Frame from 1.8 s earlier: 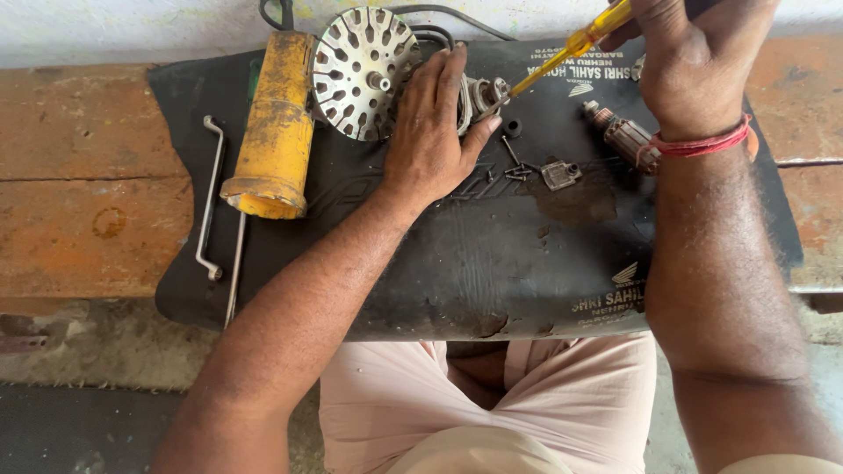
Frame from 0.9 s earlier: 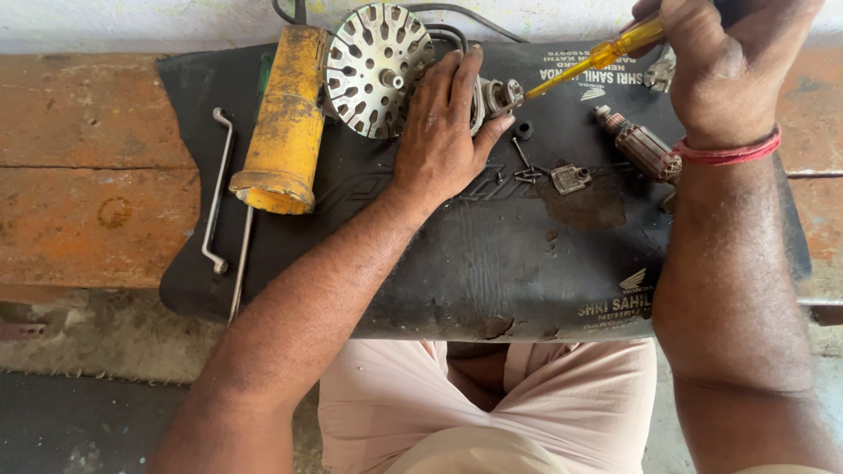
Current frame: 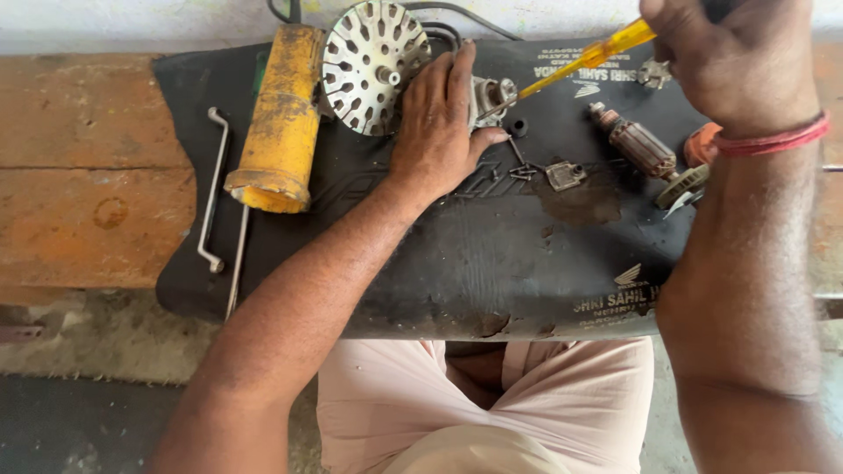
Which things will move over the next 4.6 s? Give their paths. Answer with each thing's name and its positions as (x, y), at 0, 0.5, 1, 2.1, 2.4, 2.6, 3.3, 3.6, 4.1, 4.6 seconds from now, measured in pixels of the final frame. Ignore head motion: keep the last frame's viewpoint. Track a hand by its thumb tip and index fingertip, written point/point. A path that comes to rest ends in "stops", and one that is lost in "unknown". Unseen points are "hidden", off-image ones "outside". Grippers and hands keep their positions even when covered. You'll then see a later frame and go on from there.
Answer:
left hand: (505, 140)/(464, 48) (505, 140)/(461, 46) (505, 138)/(467, 46) (493, 136)/(469, 50) (493, 132)/(481, 101) (489, 131)/(477, 105) (489, 133)/(477, 103) (475, 135)/(476, 99) (479, 132)/(479, 99) (483, 127)/(479, 97)
right hand: (657, 3)/(658, 9) outside/(667, 15) (674, 15)/(667, 16) (668, 13)/(675, 25) (662, 11)/(669, 20) (665, 7)/(673, 12) (664, 11)/(673, 6) (660, 19)/(670, 9) (657, 18)/(666, 1) (672, 4)/(675, 5)

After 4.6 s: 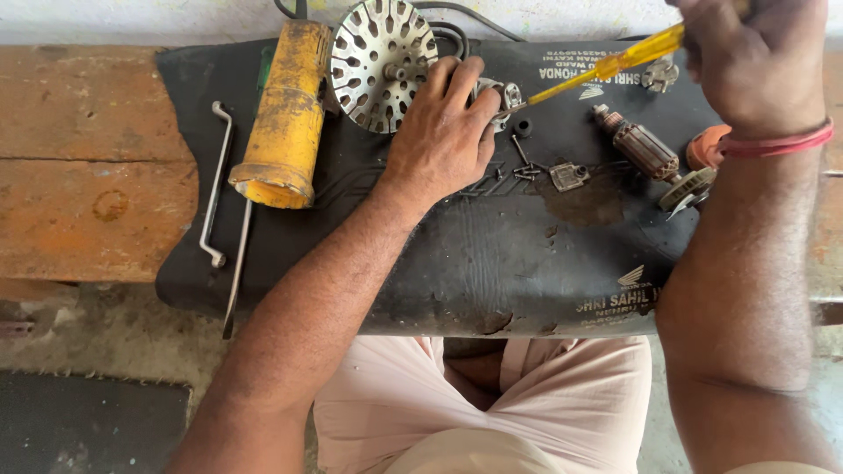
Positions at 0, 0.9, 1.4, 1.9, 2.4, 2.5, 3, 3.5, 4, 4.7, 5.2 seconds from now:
yellow screwdriver: (607, 67) (606, 68) (608, 71) (646, 50) (659, 37) (656, 39) (680, 22) (682, 22) (679, 20) outside outside
grey metal grinder gear head: (483, 100) (484, 101) (486, 102) (485, 103) (485, 104) (485, 104) (486, 107) (488, 121) (487, 135) (486, 107) (486, 129)
left hand: (491, 129)/(488, 99) (498, 133)/(488, 102) (494, 136)/(487, 102) (487, 134)/(487, 107) (491, 128)/(479, 114) (492, 130)/(481, 119) (503, 141)/(507, 110) (506, 146)/(497, 71) (487, 153)/(492, 90) (504, 142)/(478, 59) (497, 172)/(500, 87)
right hand: (688, 11)/(691, 13) (689, 10)/(692, 16) (675, 40)/(692, 17) (739, 5)/outside outside outside outside outside outside outside outside

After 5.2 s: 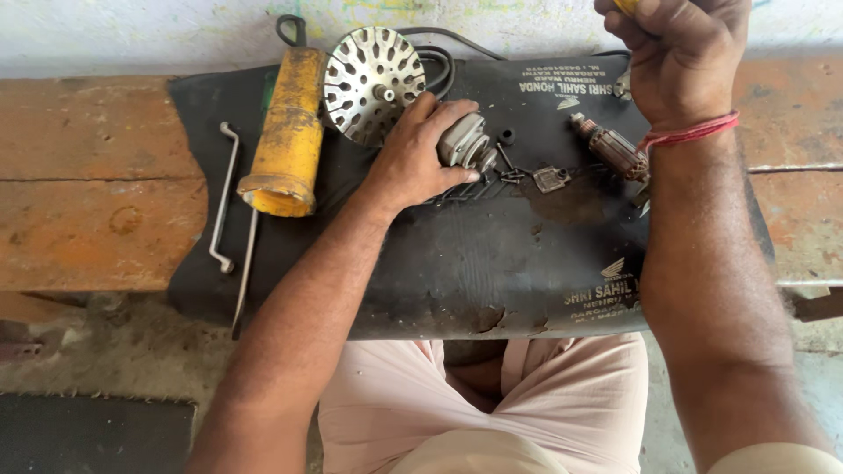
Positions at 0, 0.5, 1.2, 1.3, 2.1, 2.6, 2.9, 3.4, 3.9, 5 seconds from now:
yellow screwdriver: (627, 5) (570, 57) (546, 208) (546, 210) (544, 212) (547, 212) (544, 210) (541, 213) (548, 213) (578, 133)
left hand: (476, 180)/(474, 102) (475, 166)/(468, 89) (486, 153)/(456, 96) (487, 152)/(457, 96) (488, 155)/(463, 88) (489, 156)/(465, 90) (487, 161)/(469, 92) (456, 147)/(468, 120) stops
right hand: outside (616, 69)/(602, 62) (565, 234)/(568, 216) (568, 235)/(569, 217) (554, 219)/(555, 213) (561, 213)/(565, 205) (548, 219)/(564, 206) (554, 222)/(563, 212) (569, 217)/(564, 213) (584, 161)/(590, 124)

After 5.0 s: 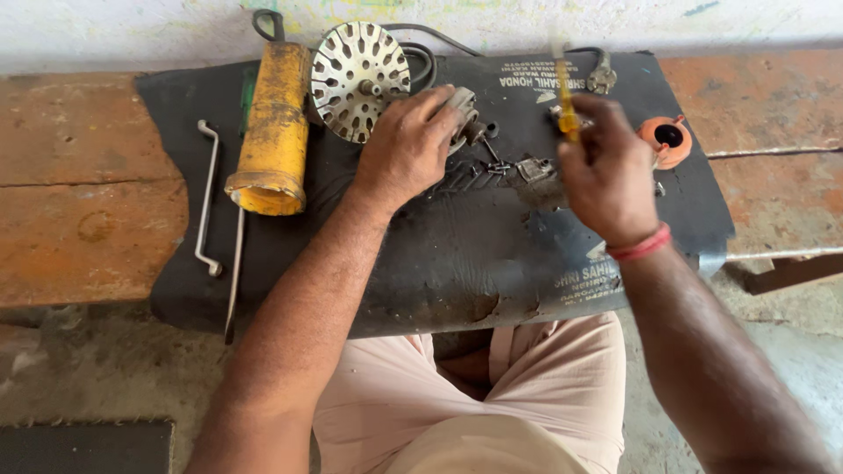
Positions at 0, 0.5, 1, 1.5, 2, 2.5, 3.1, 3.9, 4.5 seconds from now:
yellow screwdriver: (568, 118) (503, 72) (504, 78) (505, 83) stops
right hand: (574, 144)/(578, 110) (511, 88)/(498, 61) (510, 94)/(501, 69) (506, 97)/(498, 70) (504, 97)/(497, 72) (503, 97)/(496, 72) stops

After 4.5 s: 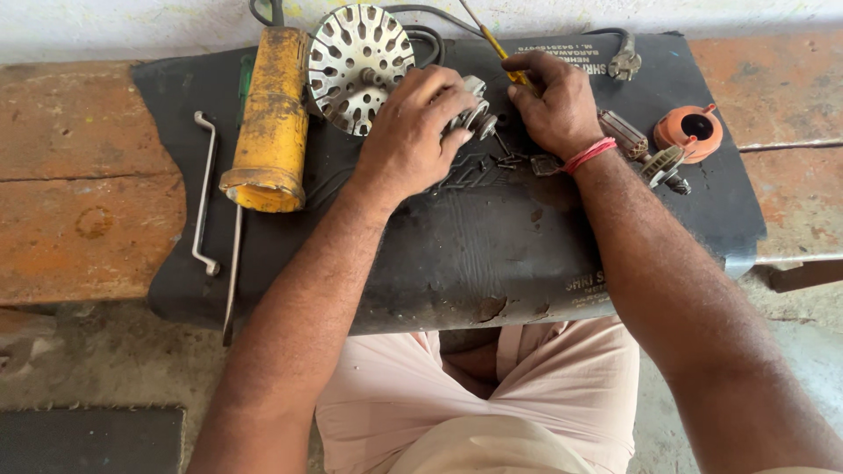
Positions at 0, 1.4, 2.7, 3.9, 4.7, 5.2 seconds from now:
yellow screwdriver: (516, 74) (515, 75) (548, 98) (563, 165) stops
left hand: (466, 132)/(467, 112) (485, 159)/(491, 159) (512, 113)/(485, 78) (502, 102)/(481, 76) (502, 107)/(482, 76) (504, 125)/(488, 72)
right hand: (508, 84)/(504, 55) (510, 89)/(508, 61) (555, 113)/(561, 83) (572, 168)/(560, 155) (575, 173)/(580, 165) (573, 186)/(582, 166)

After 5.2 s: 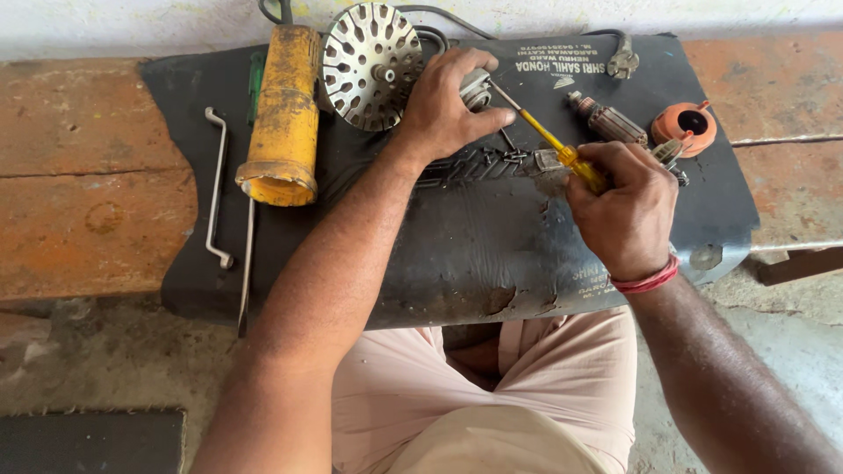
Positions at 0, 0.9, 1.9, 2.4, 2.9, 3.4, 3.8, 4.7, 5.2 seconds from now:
yellow screwdriver: (568, 155) (578, 134) (593, 124) (545, 97) (514, 41) stops
left hand: (507, 117)/(491, 66) (471, 66)/(483, 43) (470, 69)/(479, 54) (473, 68)/(479, 50) (470, 67)/(472, 45) (470, 66)/(475, 46) stops
right hand: (575, 173)/(584, 154) (593, 145)/(600, 128) (604, 147)/(612, 128) (535, 100)/(547, 95) (485, 59)/(496, 75) (488, 60)/(493, 73) (492, 56)/(499, 70) (490, 64)/(494, 70) (488, 64)/(492, 72)

